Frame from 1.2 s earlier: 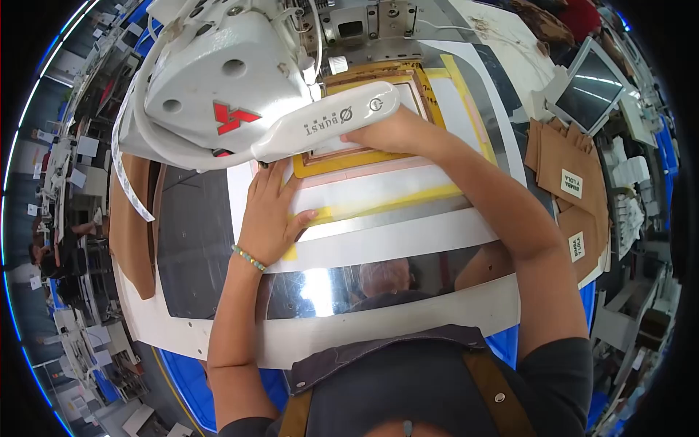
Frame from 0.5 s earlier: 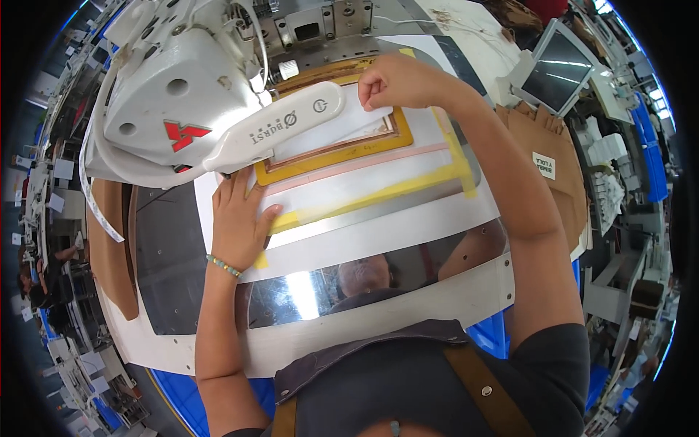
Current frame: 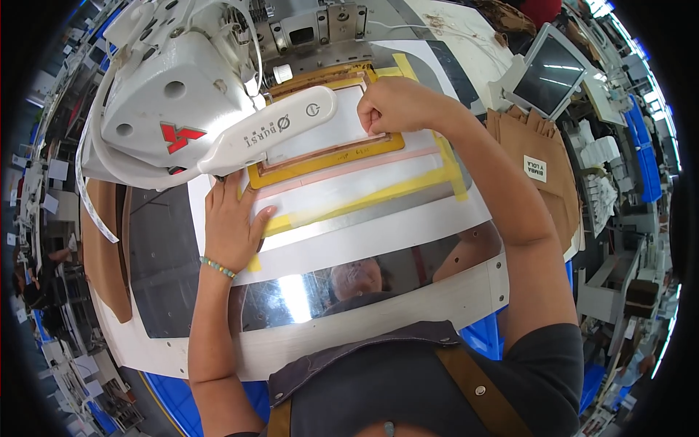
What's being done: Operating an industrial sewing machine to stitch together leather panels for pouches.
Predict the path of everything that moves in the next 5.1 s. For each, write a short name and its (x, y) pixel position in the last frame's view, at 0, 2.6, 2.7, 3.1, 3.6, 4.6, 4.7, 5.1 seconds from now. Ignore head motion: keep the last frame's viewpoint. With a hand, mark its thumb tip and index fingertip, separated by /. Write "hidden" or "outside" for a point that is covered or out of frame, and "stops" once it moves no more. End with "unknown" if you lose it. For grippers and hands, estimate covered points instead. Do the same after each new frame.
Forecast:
brown leather panel: (104, 249) (79, 233) (83, 249) (163, 249) (176, 243) (329, 130) stops
thin white backing sheet: (328, 128) (306, 144) (306, 144) (306, 144) (306, 144) hidden hidden hidden
left hand: (270, 208)/(256, 177) (80, 249)/(76, 247) (96, 240)/(89, 239) (205, 275)/(199, 261) (179, 317)/(173, 309) (225, 195)/(234, 171) (227, 202)/(235, 178) (226, 216)/(230, 197)
right hand: (377, 132)/(376, 132) (360, 123)/(348, 119) (364, 125)/(353, 121) (302, 220)/(287, 216) (254, 239)/(244, 237) (426, 151)/(425, 150) (430, 150)/(427, 146) (435, 156)/(428, 147)

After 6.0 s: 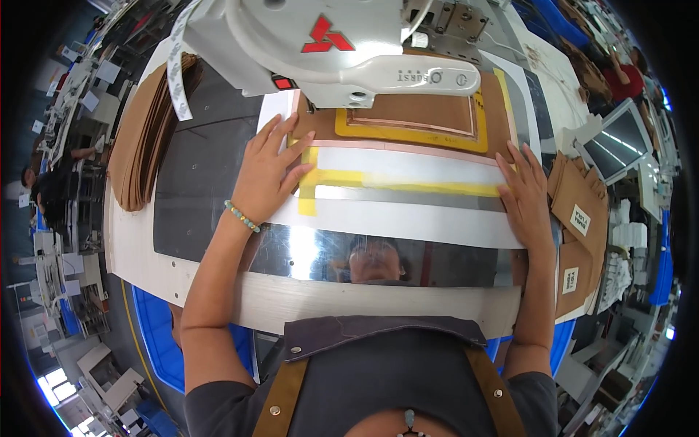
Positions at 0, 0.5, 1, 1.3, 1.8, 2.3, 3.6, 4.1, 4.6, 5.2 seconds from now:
brown leather panel: (402, 115) (430, 108) stops
brown pocket piece with white label: (579, 210) (579, 210) (579, 210) (577, 201) (415, 93) (398, 103) (392, 102) (398, 99) (405, 93) (408, 93)
left hand: (303, 165)/(309, 135) (296, 162)/(307, 135) (285, 158)/(297, 132) (286, 161)/(300, 135) (292, 160)/(300, 130) (302, 113)/(308, 103) (299, 88)/(311, 79) (319, 90)/(332, 78) (314, 93)/(334, 67) (319, 99)/(332, 76)
right hand: (500, 183)/(501, 157) (500, 185)/(502, 161) (578, 198)/(581, 192) (585, 205)/(589, 208) (419, 89)/(412, 85) (402, 101)/(394, 99) (374, 120)/(358, 119) (378, 120)/(354, 122) (370, 121)/(350, 122) (367, 118)/(351, 118)

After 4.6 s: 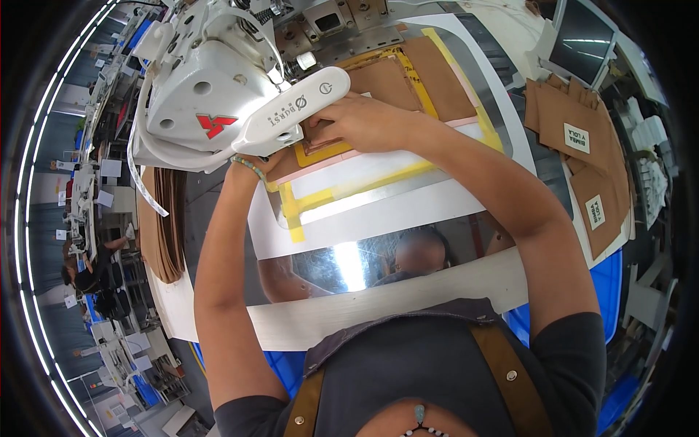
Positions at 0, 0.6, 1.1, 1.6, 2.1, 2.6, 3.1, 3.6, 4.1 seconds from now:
brown pocket piece with white label: (355, 98) (359, 95) (360, 117) (367, 147) (371, 159) stops
left hand: (283, 132)/(289, 102) (290, 135)/(292, 110) (277, 144)/(284, 131) (264, 163)/(268, 154) (284, 185)/(291, 173) (334, 191)/(342, 164) (338, 192)/(344, 160) (334, 189)/(337, 160) (344, 185)/(348, 157)
right hand: (330, 139)/(314, 148) (328, 137)/(316, 143) (329, 122)/(316, 124) (339, 144)/(324, 148) (370, 146)/(355, 145) (436, 139)/(417, 122) (435, 141)/(416, 125) (424, 142)/(407, 127) (394, 146)/(389, 139)

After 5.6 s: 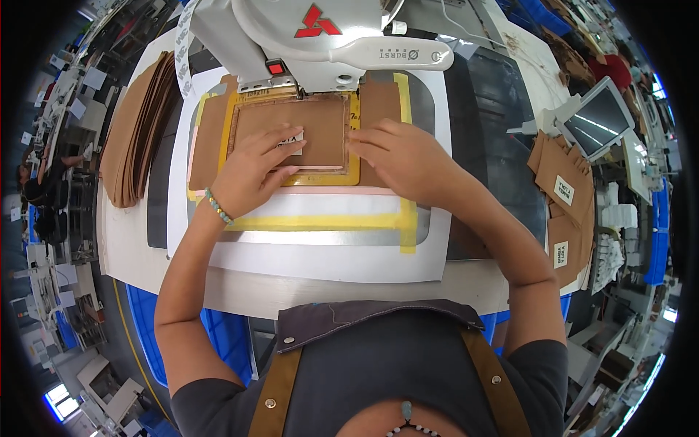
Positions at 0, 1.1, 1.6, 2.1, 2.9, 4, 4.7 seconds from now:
brown leather panel: (293, 133) (293, 133) (293, 133) (293, 133) (293, 133) (410, 85) (164, 204)
brown pocket piece with white label: (291, 135) (291, 135) (291, 135) (291, 135) (291, 135) (399, 85) (163, 214)
left hand: (287, 169)/(302, 143) (315, 179)/(333, 149) (320, 148)/(333, 122) (307, 119)/(315, 100) (202, 115)/(206, 99) (289, 93)/(286, 77) (107, 249)/(98, 240)
right hand: (373, 167)/(353, 148) (369, 165)/(354, 153) (390, 138)/(382, 129) (520, 98)/(525, 90) (422, 131)/(421, 121) (443, 118)/(444, 117) (427, 151)/(423, 138)

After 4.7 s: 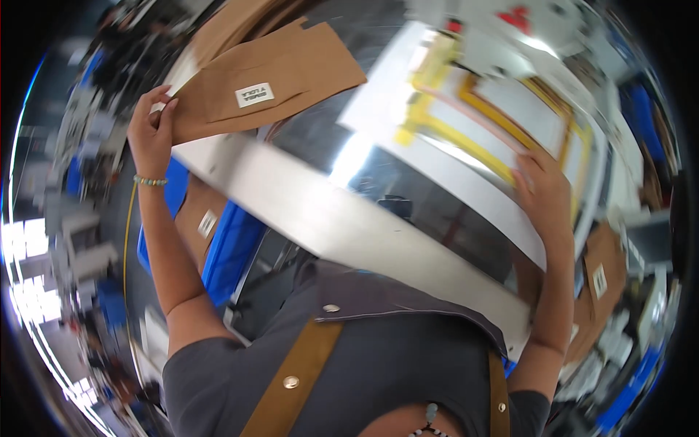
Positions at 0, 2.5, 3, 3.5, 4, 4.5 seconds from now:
thin white backing sheet: hidden (515, 139) (515, 112) (502, 108) (514, 113) (520, 115)
left hand: (170, 101)/(167, 88) (424, 127)/(438, 106) (437, 134)/(444, 95) (443, 135)/(448, 93) (445, 134)/(447, 93) (442, 133)/(450, 85)
right hand: (520, 174)/(523, 162) (542, 163)/(531, 155) (538, 137)/(532, 133) (517, 122)/(509, 116) (529, 117)/(522, 112) (546, 152)/(544, 152)

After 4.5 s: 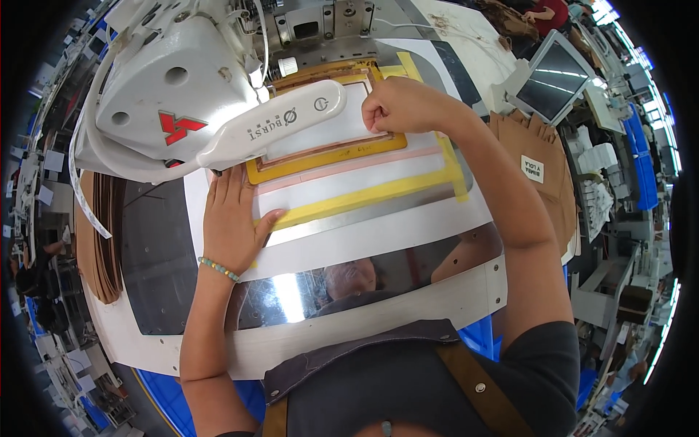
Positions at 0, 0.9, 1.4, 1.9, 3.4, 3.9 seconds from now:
brown leather panel: (90, 238) (90, 238) (90, 238) (90, 238) (76, 251) (148, 249)
left hand: (280, 210)/(251, 164) (281, 213)/(249, 167) (285, 209)/(251, 166) (144, 186)/(132, 177) (89, 218)/(88, 215) (188, 279)/(180, 263)
right hand: (380, 128)/(379, 129) (377, 124)/(372, 131) (316, 145)/(289, 148) (373, 117)/(353, 108) (371, 120)/(356, 119) (277, 227)/(257, 222)

